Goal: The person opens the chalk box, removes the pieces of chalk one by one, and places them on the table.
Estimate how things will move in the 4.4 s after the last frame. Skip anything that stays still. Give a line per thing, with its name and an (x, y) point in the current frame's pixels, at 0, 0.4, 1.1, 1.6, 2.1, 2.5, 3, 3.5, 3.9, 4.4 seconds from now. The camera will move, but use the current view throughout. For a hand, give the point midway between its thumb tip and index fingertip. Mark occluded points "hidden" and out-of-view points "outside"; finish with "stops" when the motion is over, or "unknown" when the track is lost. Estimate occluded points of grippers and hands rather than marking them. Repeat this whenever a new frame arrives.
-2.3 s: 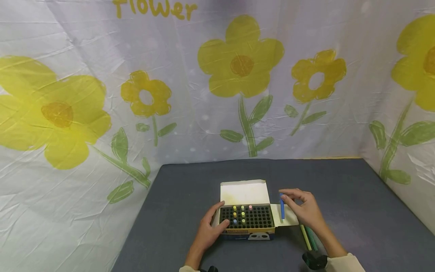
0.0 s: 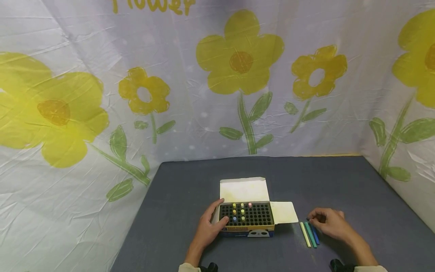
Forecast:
right hand: (303, 219) (303, 218) (293, 200) (267, 197) (249, 205) (246, 204) (246, 203) (245, 200) (245, 199) (248, 192)

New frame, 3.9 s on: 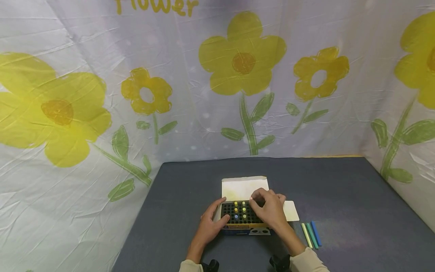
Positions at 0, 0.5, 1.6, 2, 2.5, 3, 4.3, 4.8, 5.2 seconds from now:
pink chalk stick: (251, 201) (253, 198) (278, 203) (295, 205) (319, 217) (321, 231) stops
right hand: (247, 199) (249, 192) (274, 192) (292, 194) (311, 205) (313, 217) (313, 219) (305, 203) (293, 199)

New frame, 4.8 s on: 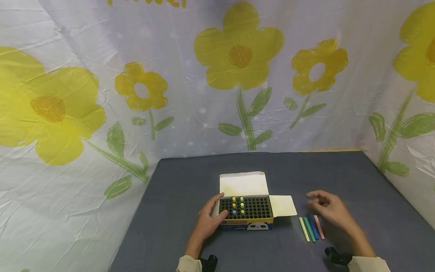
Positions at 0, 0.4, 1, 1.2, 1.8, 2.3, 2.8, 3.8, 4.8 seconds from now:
yellow-green chalk stick: (243, 212) (243, 212) (243, 212) (243, 212) (243, 212) (243, 212) (243, 212) (243, 208) (263, 202)
right hand: (302, 198) (290, 194) (267, 197) (261, 198) (245, 207) (240, 211) (238, 212) (237, 203) (260, 191)

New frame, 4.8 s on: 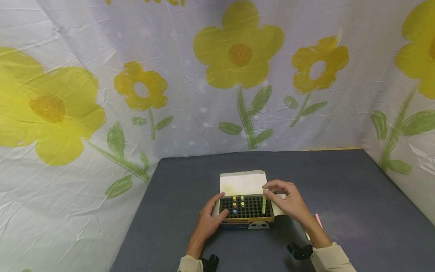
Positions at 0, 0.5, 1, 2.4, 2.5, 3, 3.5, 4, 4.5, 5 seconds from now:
yellow-green chalk stick: (264, 202) (289, 202) (310, 211) (325, 224) stops
right hand: (260, 190) (283, 191) (302, 198) (314, 214) (314, 214) (309, 204) (294, 196) (267, 193) (251, 198) (241, 203)

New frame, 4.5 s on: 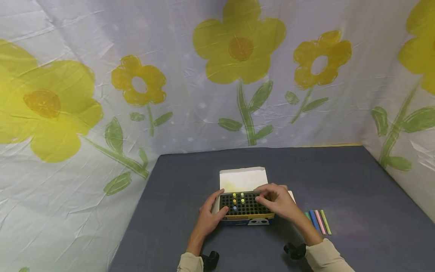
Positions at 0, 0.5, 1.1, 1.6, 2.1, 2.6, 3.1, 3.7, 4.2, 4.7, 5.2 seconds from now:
pale yellow chalk stick: (243, 201) (243, 201) (242, 200) (242, 200) (242, 199) (242, 198) (247, 198) (270, 197) (291, 200) (317, 206) (332, 216)
right hand: (252, 195) (241, 200) (238, 200) (237, 199) (237, 196) (238, 194) (242, 189) (265, 185) (284, 188) (311, 193) (323, 203)

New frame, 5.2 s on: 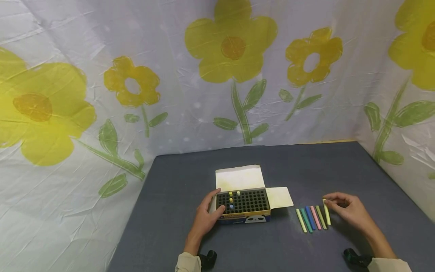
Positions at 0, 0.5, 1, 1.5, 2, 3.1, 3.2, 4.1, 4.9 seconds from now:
right hand: (318, 199) (316, 205) (314, 207) (311, 194) (285, 187) (251, 190) (249, 190) (235, 193) (234, 193)

